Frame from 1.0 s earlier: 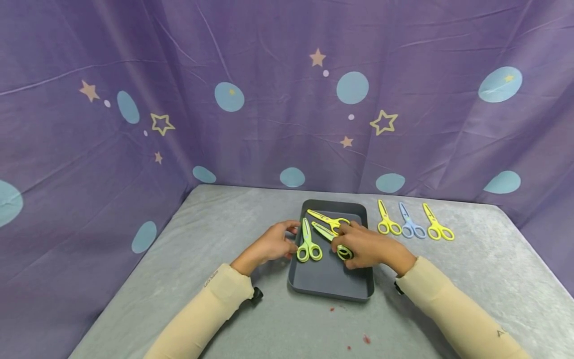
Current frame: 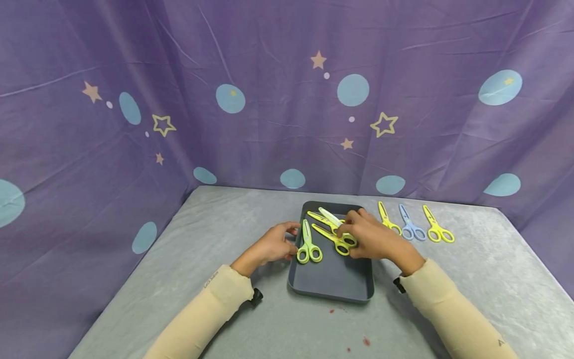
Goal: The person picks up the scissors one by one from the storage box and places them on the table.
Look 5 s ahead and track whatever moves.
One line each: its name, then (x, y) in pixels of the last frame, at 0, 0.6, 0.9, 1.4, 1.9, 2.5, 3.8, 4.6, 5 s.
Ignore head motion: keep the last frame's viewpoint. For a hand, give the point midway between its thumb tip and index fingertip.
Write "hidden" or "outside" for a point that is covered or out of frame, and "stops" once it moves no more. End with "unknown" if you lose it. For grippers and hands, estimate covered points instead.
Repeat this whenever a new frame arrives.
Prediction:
light green scissors: (338, 224) (356, 214) (366, 209) (388, 200) (412, 196) (448, 196) (463, 220) (459, 225) (461, 231)
right hand: (337, 245) (351, 234) (360, 229) (380, 220) (402, 214) (430, 213) (449, 236) (450, 238) (439, 222)

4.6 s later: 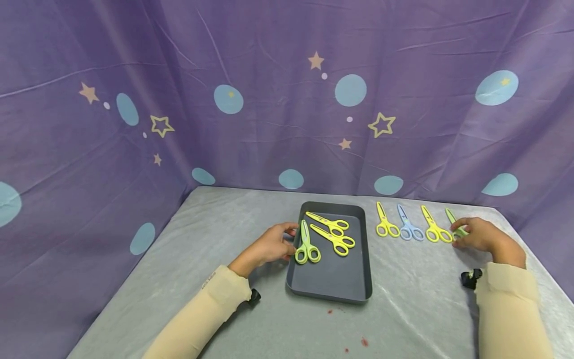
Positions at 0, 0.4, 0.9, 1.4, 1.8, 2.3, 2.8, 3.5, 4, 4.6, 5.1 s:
right hand: (448, 238) (437, 222) (402, 212) (370, 217) (351, 225) (338, 236) (327, 248) (325, 254) (329, 256) (329, 260) (330, 254)

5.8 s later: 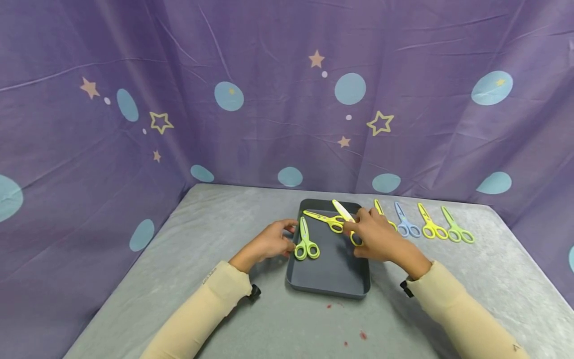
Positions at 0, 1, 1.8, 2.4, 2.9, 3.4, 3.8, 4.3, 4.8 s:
yellow scissors: (351, 219) (393, 227) (394, 242) (392, 251) (391, 253) (390, 265) stops
right hand: (345, 245) (379, 250) (376, 261) (377, 269) (377, 271) (373, 253) (364, 230) (347, 221) (335, 220)

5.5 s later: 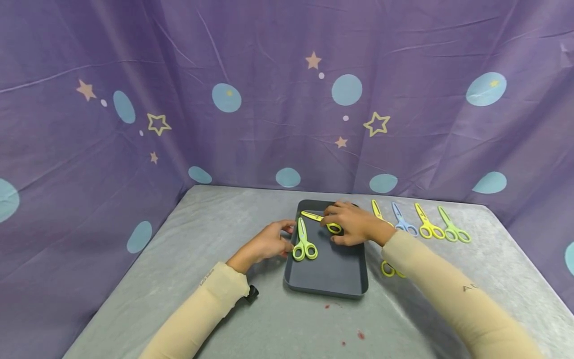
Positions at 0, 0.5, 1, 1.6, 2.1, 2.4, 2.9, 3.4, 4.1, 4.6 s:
yellow scissors: (325, 220) (324, 220) (324, 221) (325, 221) (323, 221) (324, 215) (338, 211) (365, 214) (407, 228) (414, 237)
right hand: (320, 232) (318, 234) (320, 235) (322, 237) (319, 238) (321, 232) (336, 228) (364, 233) (403, 248) (405, 257)

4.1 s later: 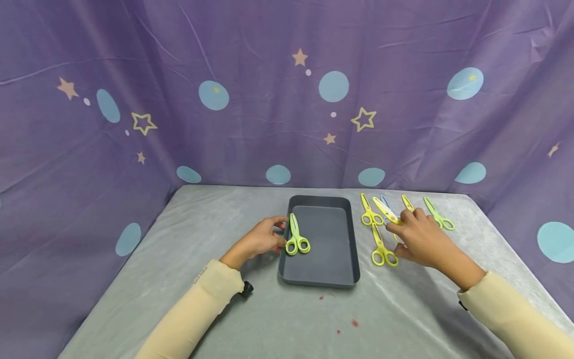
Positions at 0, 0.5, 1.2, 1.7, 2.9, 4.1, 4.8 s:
yellow scissors: (395, 219) (401, 228) (405, 242) (405, 244) (406, 251) stops
right hand: (392, 239) (394, 248) (392, 259) (391, 262) (364, 228) (302, 230) (289, 249)

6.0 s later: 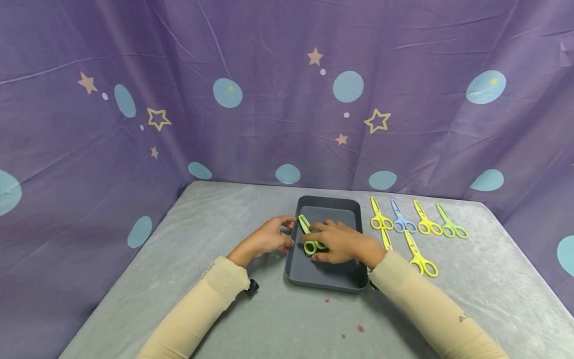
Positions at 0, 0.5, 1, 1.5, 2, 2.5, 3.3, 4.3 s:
light green scissors: (309, 235) (318, 230) (325, 224) (319, 223) stops
yellow scissors: hidden (312, 234) (312, 234) (311, 232) (312, 233) (314, 234) (316, 236) (326, 226)
right hand: (300, 249) (310, 242) (313, 239) (300, 245) (301, 251) (307, 254) (309, 254) (319, 247)

